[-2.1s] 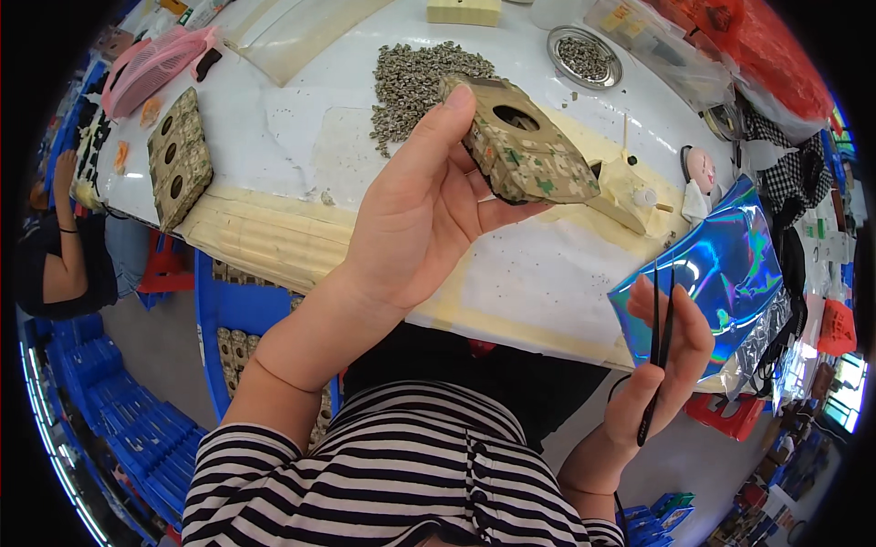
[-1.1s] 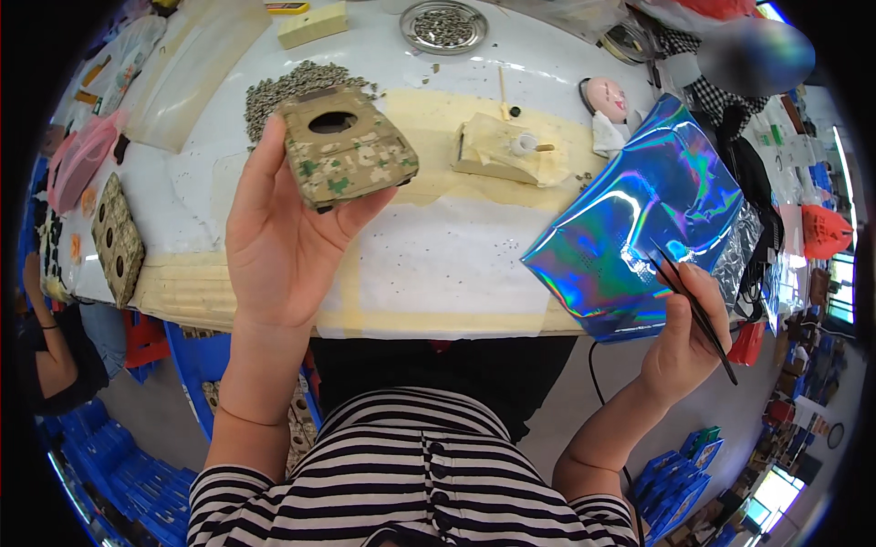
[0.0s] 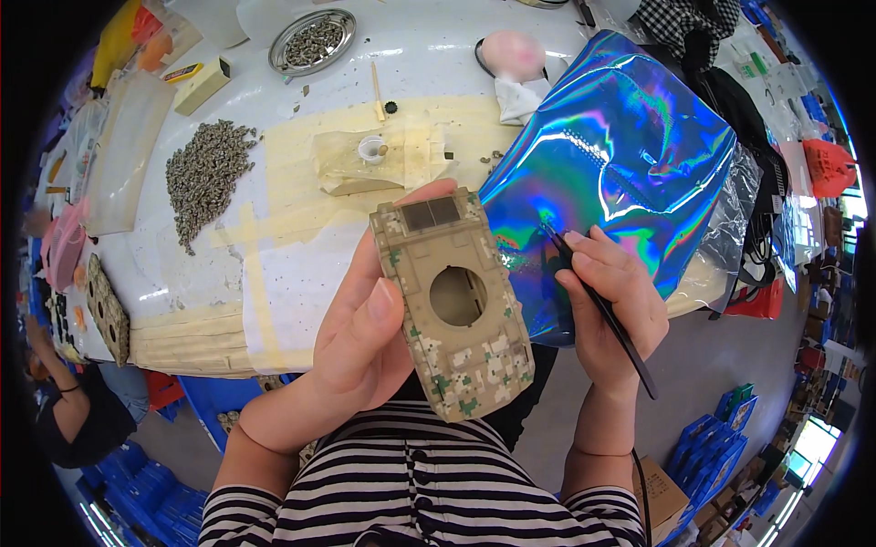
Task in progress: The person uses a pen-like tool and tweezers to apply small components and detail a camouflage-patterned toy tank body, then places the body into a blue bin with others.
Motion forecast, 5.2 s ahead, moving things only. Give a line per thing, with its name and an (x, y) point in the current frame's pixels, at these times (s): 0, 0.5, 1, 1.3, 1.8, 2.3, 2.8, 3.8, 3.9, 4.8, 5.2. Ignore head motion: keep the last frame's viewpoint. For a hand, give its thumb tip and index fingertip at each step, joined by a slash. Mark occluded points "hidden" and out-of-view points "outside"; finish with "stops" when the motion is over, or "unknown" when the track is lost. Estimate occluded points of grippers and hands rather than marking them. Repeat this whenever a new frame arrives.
camouflage toy tank body: (454, 301) (454, 300) (454, 298) (455, 298) (453, 293) (407, 372) (344, 397) (345, 394) (350, 400) stops
black tweezers: (600, 306) (597, 311) (595, 311) (596, 310) (606, 314) (611, 380) (552, 432) (601, 326) (591, 312) (570, 303) (567, 303)
left hand: (368, 256)/(423, 192) (366, 255)/(422, 192) (371, 254)/(425, 191) (369, 253)/(423, 191) (365, 248)/(422, 191) (318, 316)/(464, 265) (257, 342)/(414, 291) (246, 336)/(418, 287) (245, 345)/(420, 293) (255, 360)/(417, 305) (253, 354)/(418, 304)
right hand: (555, 271)/(578, 260) (548, 271)/(572, 262) (546, 270)/(569, 261) (548, 269)/(571, 260) (557, 275)/(583, 265) (536, 371)/(584, 345) (471, 405)/(500, 383) (551, 328)/(562, 301) (551, 316)/(552, 299) (523, 307)/(524, 299) (521, 307)/(522, 300)

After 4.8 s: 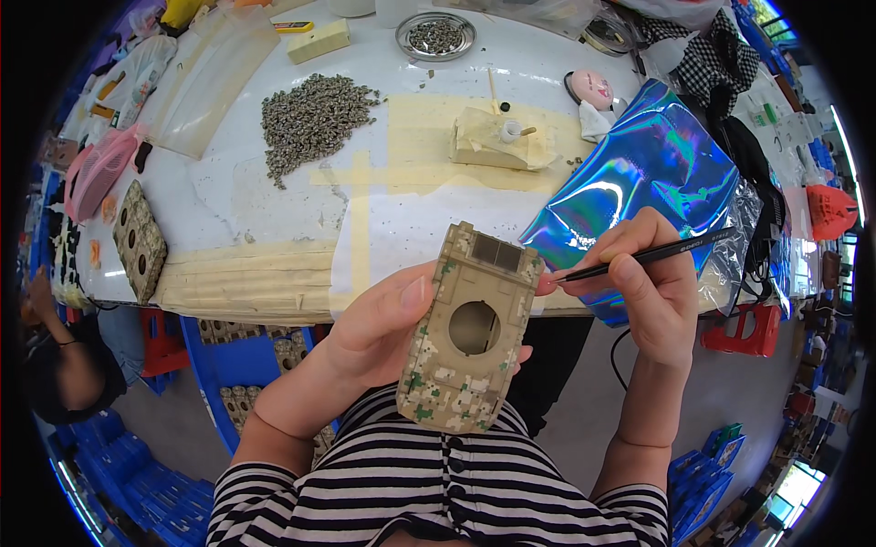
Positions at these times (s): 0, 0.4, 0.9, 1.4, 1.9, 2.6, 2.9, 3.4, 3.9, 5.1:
camouflage toy tank body: (469, 330) (468, 329) (468, 326) (466, 326) (466, 324) (499, 267) (496, 258) stops
black tweezers: (643, 256) (642, 256) (640, 254) (638, 251) (637, 249) (660, 299) (642, 302) (637, 294) (634, 293) (628, 298)
left hand: (422, 255)/(518, 259) (420, 249)/(518, 259) (419, 248)/(518, 257) (416, 249)/(515, 255) (414, 246)/(514, 254) (431, 214)/(513, 210) (426, 208)/(510, 209) stops

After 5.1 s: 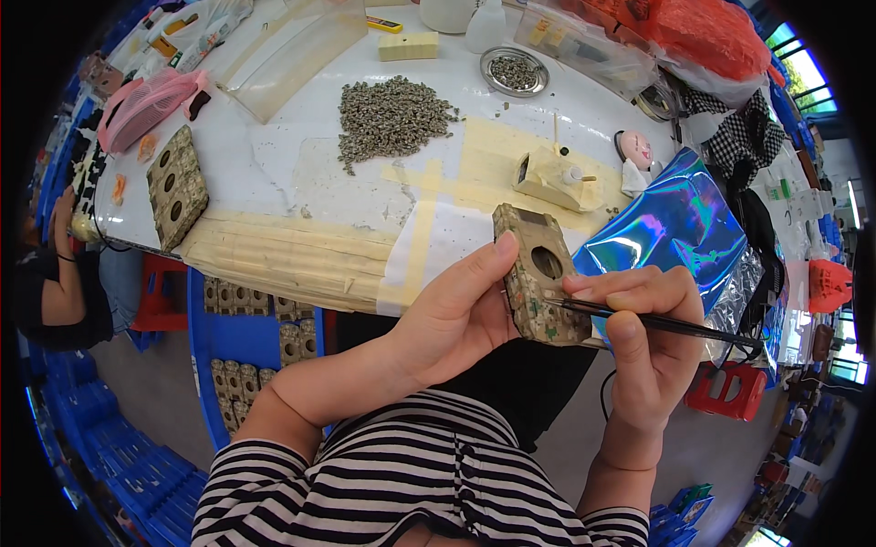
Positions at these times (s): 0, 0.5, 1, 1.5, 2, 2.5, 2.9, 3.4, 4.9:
camouflage toy tank body: (541, 275) (489, 235) (535, 462) (585, 508) (574, 522) (571, 521) (465, 281) (474, 202) (483, 216)
black tweezers: (657, 321) (713, 308) (521, 331) (452, 416) (507, 420) (504, 423) (642, 370) (623, 246) (686, 293)
small needle glue applicator with wooden handle: (587, 179) (587, 179) (587, 179) (587, 179) (587, 179) (587, 179) (587, 179) (587, 179) (668, 254)
left hand: (495, 223)/(555, 237) (414, 185)/(493, 184) (525, 406)/(594, 426) (599, 466)/(615, 493) (596, 479)/(606, 500) (591, 484)/(602, 498) (377, 221)/(520, 221) (405, 164)/(478, 151) (414, 170)/(491, 167)
right hand: (605, 317)/(617, 304) (721, 303)/(699, 280) (502, 321)/(468, 334) (439, 435)/(441, 429) (510, 427)/(464, 424) (517, 415)/(499, 430) (637, 341)/(616, 347) (600, 202)/(615, 187) (674, 259)/(666, 244)

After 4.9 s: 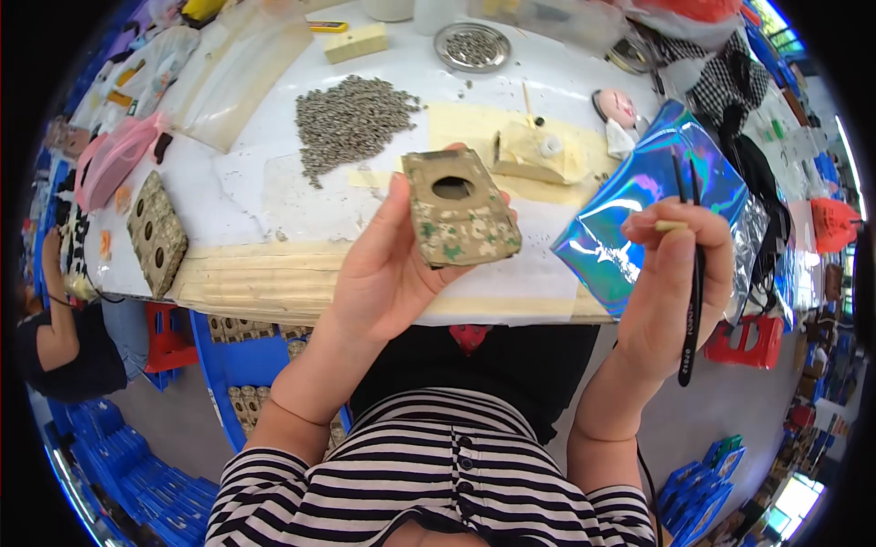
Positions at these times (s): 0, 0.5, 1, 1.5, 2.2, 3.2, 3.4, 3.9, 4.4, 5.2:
camouflage toy tank body: (460, 208) (475, 208) (477, 209) (477, 210) (465, 214) (458, 219) stops
black tweezers: (693, 267) (610, 244) (597, 240) (615, 236) (621, 206) (623, 245) stops
small needle glue applicator with wooden handle: (668, 226) (556, 209) (540, 204) (570, 194) (558, 150) stops
left hand: (377, 174)/(461, 153) (400, 173)/(471, 158) (404, 174)/(476, 157) (403, 174)/(473, 157) (382, 178)/(461, 160) (368, 178)/(458, 157) unknown
right hand: (676, 231)/(664, 213) (559, 212)/(554, 197) (547, 203)/(540, 196) (580, 191)/(569, 186) (584, 163)/(599, 143) (579, 246)/(580, 236) (576, 244)/(576, 236) stops

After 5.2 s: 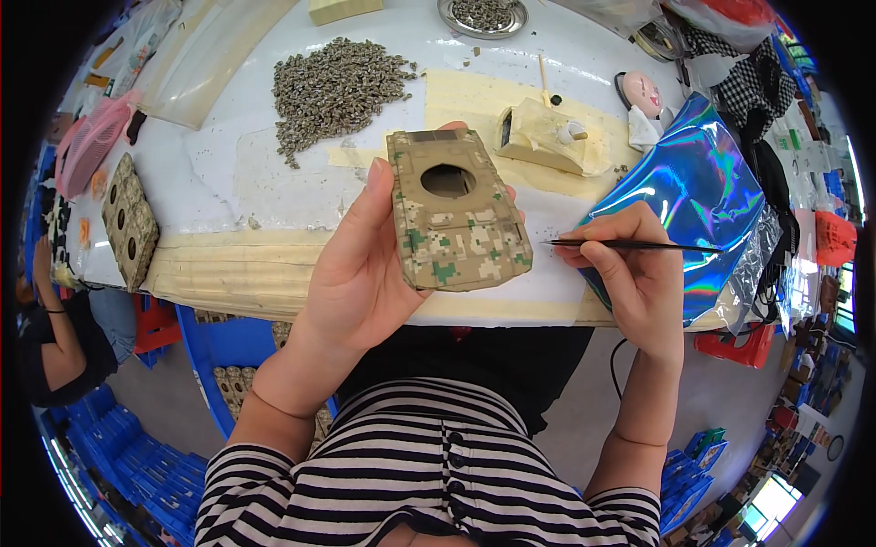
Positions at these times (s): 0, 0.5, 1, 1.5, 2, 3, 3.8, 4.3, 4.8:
camouflage toy tank body: (457, 209) (458, 210) (461, 207) (464, 204) (474, 193) hidden (475, 192) stops
black tweezers: (635, 245) (635, 244) (635, 243) (687, 238) (656, 203) stops
right hand: (583, 243)/(584, 237) (584, 243)/(583, 237) (584, 241)/(584, 236) (647, 226)/(647, 218) (540, 219)/(553, 188) (543, 218)/(558, 183) (548, 220)/(555, 184) (543, 223)/(555, 184) (538, 221)/(552, 185)

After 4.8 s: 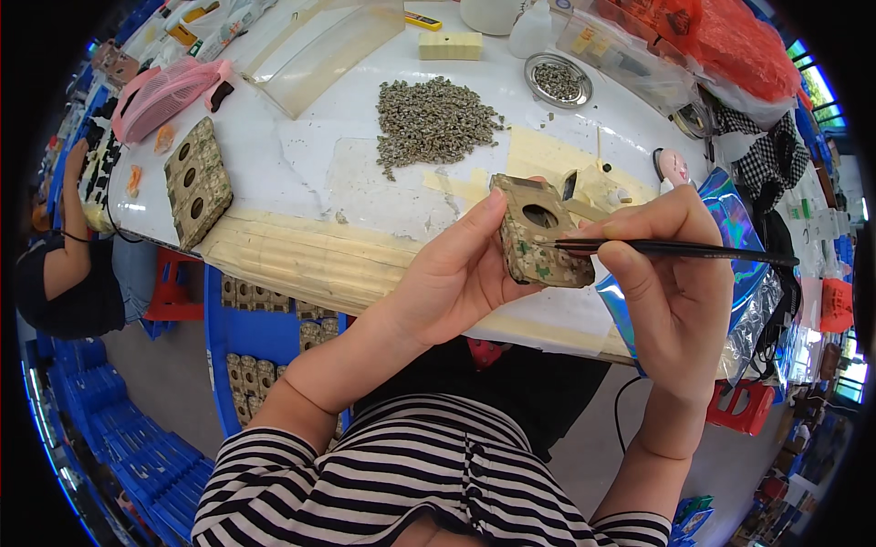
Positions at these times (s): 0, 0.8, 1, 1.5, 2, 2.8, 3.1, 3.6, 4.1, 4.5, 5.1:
black tweezers: (673, 249) (674, 251) (674, 252) (673, 255) (673, 256) (723, 282) (662, 251) (652, 244) (677, 276) (666, 269) (668, 266)
small needle glue applicator with wooden handle: (626, 200) (626, 200) (626, 200) (626, 200) (626, 200) (626, 200) (626, 200) (629, 197) (648, 236) (630, 232) (635, 231)
right hand: (601, 253)/(612, 231) (608, 252)/(616, 228) (605, 252)/(616, 233) (605, 256)/(617, 235) (603, 256)/(616, 235) (701, 229)/(700, 222) (639, 207)/(653, 196) (629, 199)/(643, 195) (638, 233)/(637, 226) (622, 232)/(621, 226) (629, 227)/(623, 223)

